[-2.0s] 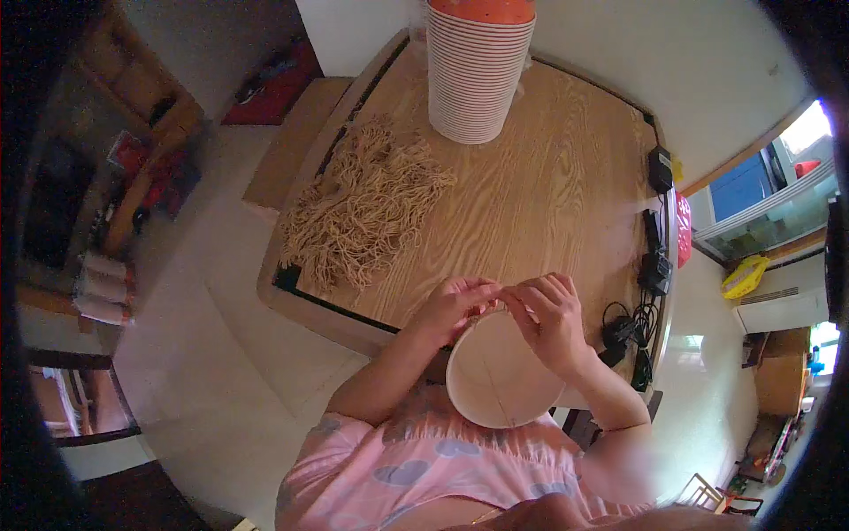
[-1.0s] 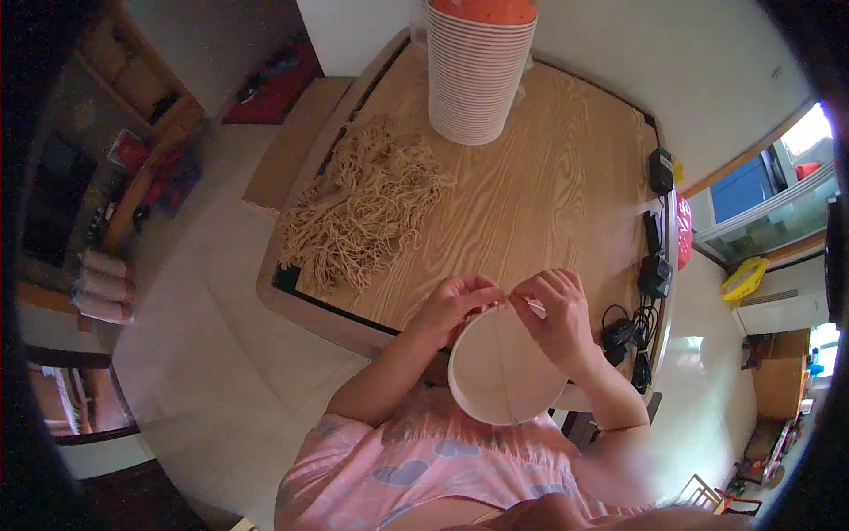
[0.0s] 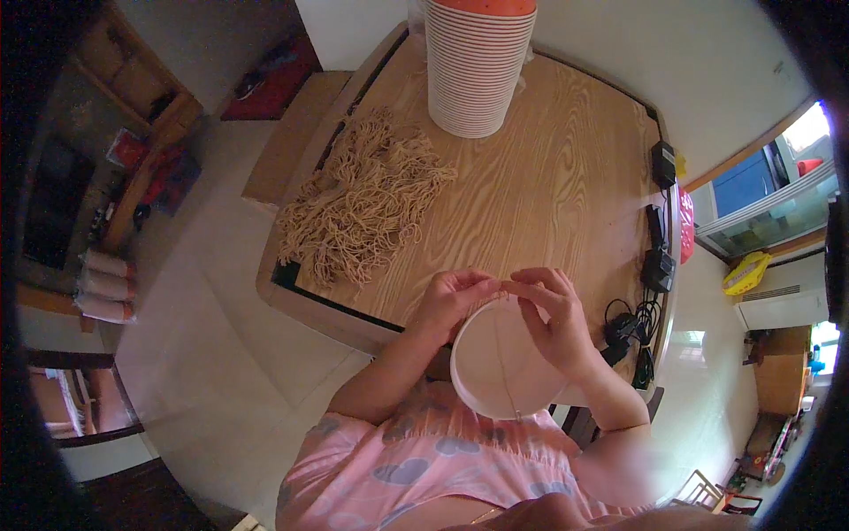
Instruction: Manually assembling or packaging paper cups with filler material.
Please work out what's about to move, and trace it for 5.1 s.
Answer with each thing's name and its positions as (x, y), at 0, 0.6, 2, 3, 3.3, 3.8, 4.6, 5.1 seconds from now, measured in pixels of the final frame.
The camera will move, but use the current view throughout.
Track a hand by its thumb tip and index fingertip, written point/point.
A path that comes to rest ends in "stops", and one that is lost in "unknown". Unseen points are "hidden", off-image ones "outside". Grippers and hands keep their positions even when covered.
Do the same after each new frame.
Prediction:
left hand: (492, 283)/(497, 284) (498, 288)/(498, 283) (496, 287)/(494, 270) (479, 286)/(481, 281) (479, 286)/(482, 281) (485, 296)/(487, 285) (482, 301)/(483, 296) (490, 287)/(490, 289)
right hand: (525, 303)/(512, 286) (525, 292)/(516, 276) (511, 284)/(511, 278) (504, 289)/(506, 279) stops

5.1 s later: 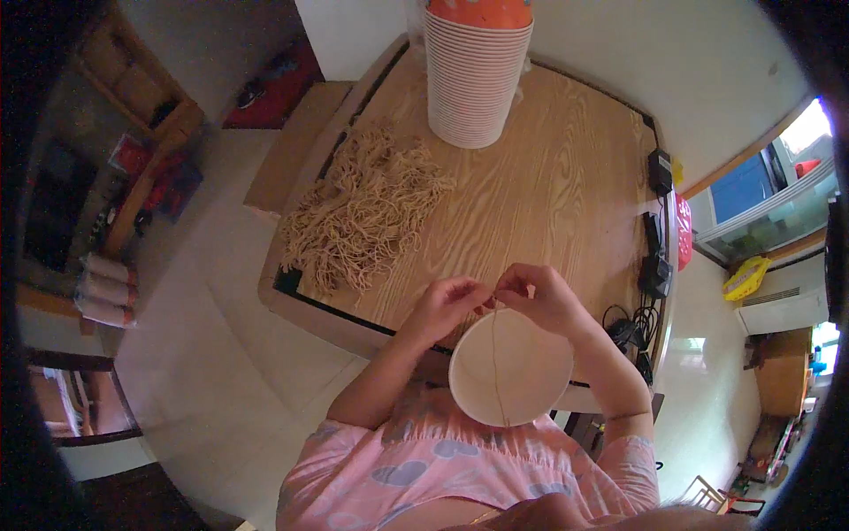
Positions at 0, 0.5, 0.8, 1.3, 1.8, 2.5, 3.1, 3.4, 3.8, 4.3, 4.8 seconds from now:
piece of tan twine: (494, 356) (494, 358) (493, 359) (495, 359) (494, 358) (491, 356) (492, 355) (498, 352) (499, 349) (501, 348) (503, 339)
left hand: (488, 293)/(489, 296) (486, 294)/(490, 297) (484, 294)/(489, 295) (483, 304)/(486, 298) (479, 302)/(482, 297) (485, 301)/(483, 297) (483, 307)/(480, 303) (483, 301)/(482, 298) (480, 285)/(479, 280) (485, 287)/(484, 281) (497, 283)/(493, 282)
right hand: (500, 296)/(501, 294) (502, 301)/(501, 295) (503, 302)/(503, 296) (503, 300)/(501, 294) (504, 298)/(500, 293) (502, 297)/(501, 293) (507, 295)/(506, 290) (507, 290)/(506, 286) (503, 288)/(507, 284) (502, 284)/(504, 282) (504, 275)/(505, 273)

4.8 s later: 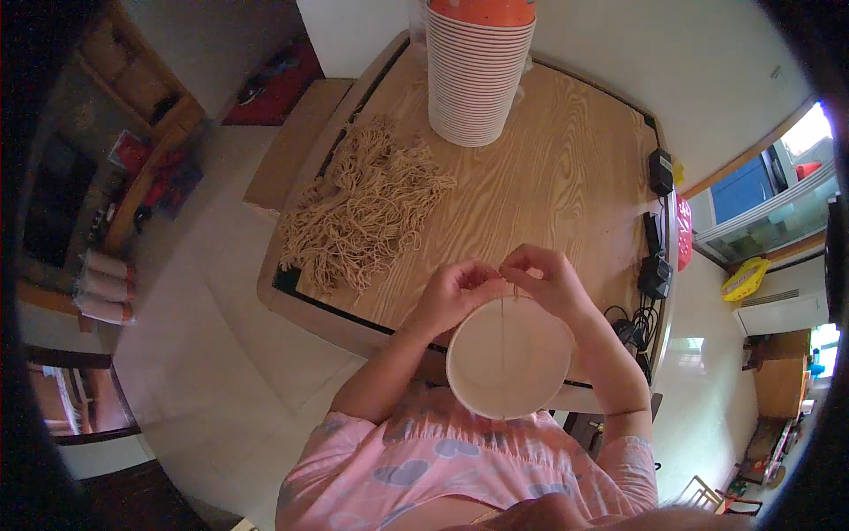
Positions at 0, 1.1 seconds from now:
piece of tan twine: (503, 340) (480, 321)
left hand: (498, 283)/(493, 282) (478, 290)/(478, 292)

